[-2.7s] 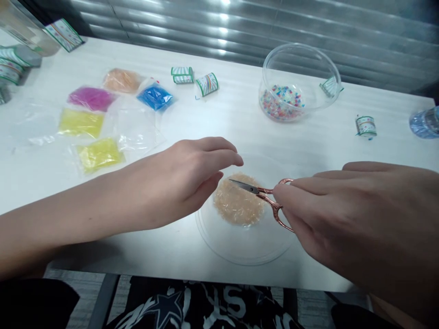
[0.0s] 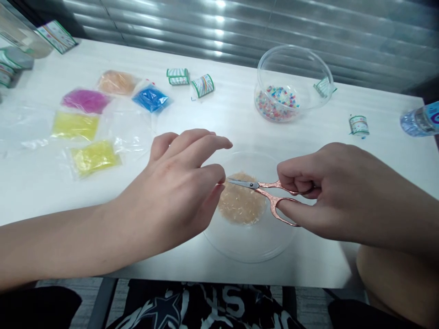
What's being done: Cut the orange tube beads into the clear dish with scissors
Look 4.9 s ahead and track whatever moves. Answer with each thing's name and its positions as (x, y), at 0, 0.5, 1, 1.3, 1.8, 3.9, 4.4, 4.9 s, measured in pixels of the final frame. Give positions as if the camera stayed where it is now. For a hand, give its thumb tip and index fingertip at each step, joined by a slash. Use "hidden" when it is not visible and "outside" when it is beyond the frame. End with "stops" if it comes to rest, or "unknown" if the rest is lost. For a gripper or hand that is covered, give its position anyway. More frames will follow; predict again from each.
rose-gold scissors: (269, 190) (267, 190) (271, 192) (266, 189) (266, 187) hidden hidden (283, 203)
left hand: (217, 183)/(217, 188) (216, 180)/(215, 187) (215, 183)/(221, 185) (211, 182)/(219, 187) (214, 180)/(223, 182) (226, 179)/(225, 186) (228, 179)/(224, 187) (223, 176)/(225, 181)

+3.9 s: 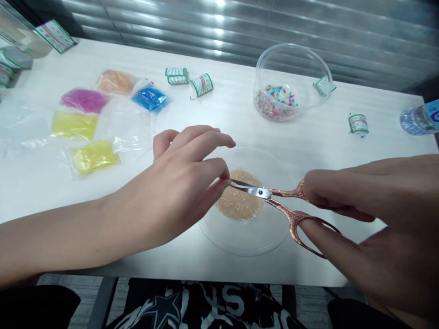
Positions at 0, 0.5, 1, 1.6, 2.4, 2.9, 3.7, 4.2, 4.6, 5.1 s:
rose-gold scissors: hidden hidden (281, 202) (268, 191) (265, 204) (263, 202) (261, 201) (300, 179) stops
left hand: (224, 177)/(223, 184) (225, 177)/(222, 185) (220, 175)/(223, 180) (219, 178)/(223, 179) (214, 178)/(235, 167) (213, 178)/(236, 167) (215, 177)/(237, 166) (231, 187)/(232, 175) (228, 184)/(230, 182) (232, 182)/(232, 179)

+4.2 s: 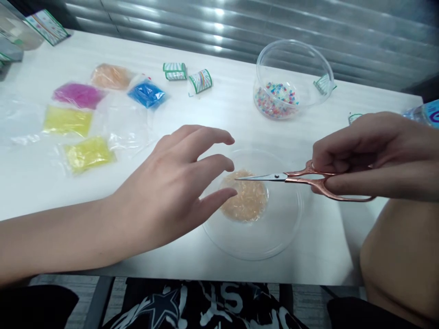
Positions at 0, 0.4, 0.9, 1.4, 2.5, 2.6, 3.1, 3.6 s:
rose-gold scissors: (300, 178) (302, 179) (300, 177) (297, 182) (272, 189) (272, 188) (272, 187) (303, 186)
left hand: (230, 186)/(231, 174) (227, 183)/(229, 181) (231, 181)/(231, 178) (236, 186)/(232, 184) (224, 176)/(224, 178) (222, 175)/(225, 178) (225, 181)/(224, 183) (225, 183)/(231, 184)
right hand: (316, 177)/(337, 196) (313, 192)/(349, 193) (311, 188)/(347, 195) (305, 190)/(349, 199) (293, 197)/(325, 199) (292, 197)/(323, 198) (292, 193)/(320, 196) (314, 196)/(345, 202)

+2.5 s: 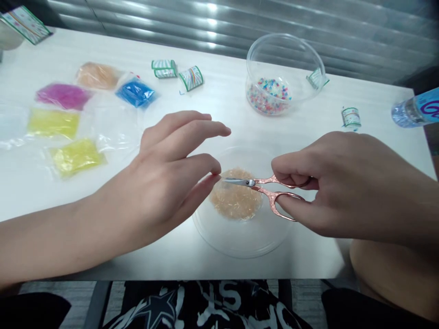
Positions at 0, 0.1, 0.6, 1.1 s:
rose-gold scissors: (265, 186) (265, 185) (264, 184) (294, 183)
right hand: (286, 194)/(316, 195) (285, 194)/(314, 194) (285, 189)/(311, 192) (305, 192)/(335, 197)

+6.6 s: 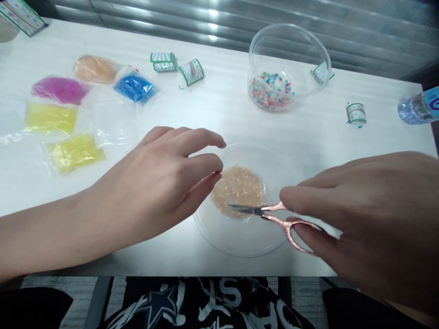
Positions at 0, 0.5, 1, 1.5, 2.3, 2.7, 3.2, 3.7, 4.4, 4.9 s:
rose-gold scissors: (276, 215) (282, 189) (262, 196) (280, 227) (262, 207) (262, 202) (269, 190) (260, 196) (260, 193) (276, 228)
left hand: (218, 174)/(215, 178) (217, 176)/(215, 177) (209, 176)/(223, 174) (202, 176)/(222, 171) (202, 176)/(220, 172) (202, 177)/(219, 173) (205, 177)/(221, 173) (203, 178)/(222, 173) stops
right hand: (303, 210)/(305, 218) (303, 193)/(322, 199) (291, 205)/(299, 211) (300, 244)/(311, 235) (303, 219)/(301, 226) (298, 210)/(297, 215) (294, 198)/(306, 207) (289, 206)/(297, 214) (290, 200)/(294, 208) (319, 239)/(307, 244)

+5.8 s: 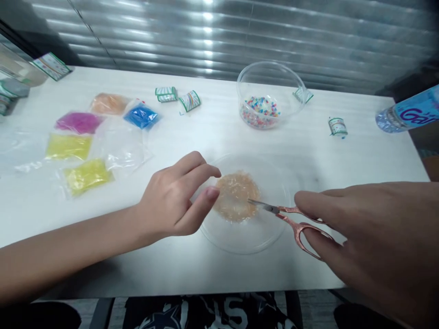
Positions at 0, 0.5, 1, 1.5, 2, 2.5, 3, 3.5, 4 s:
rose-gold scissors: (289, 216) (270, 190) (286, 212) (262, 193) (282, 176) (292, 187) (289, 194) (282, 208) (273, 206)
clear dish of orange tube beads: (241, 201) (241, 201) (243, 192) (240, 189) (239, 183) stops
left hand: (214, 189)/(220, 178) (218, 257)/(216, 151) (222, 226)/(210, 153) (224, 225)/(210, 151) (225, 221)/(208, 147) (225, 223)/(209, 146) (226, 223)/(209, 149) (225, 222)/(209, 147) (226, 227)/(210, 149)
right hand: (277, 215)/(279, 208) (301, 199)/(301, 207) (316, 217)/(311, 224) (292, 201)/(294, 210) (322, 197)/(314, 201) (318, 206)/(325, 215) (313, 202)/(319, 215) (300, 213)/(313, 223) (298, 211)/(308, 222)

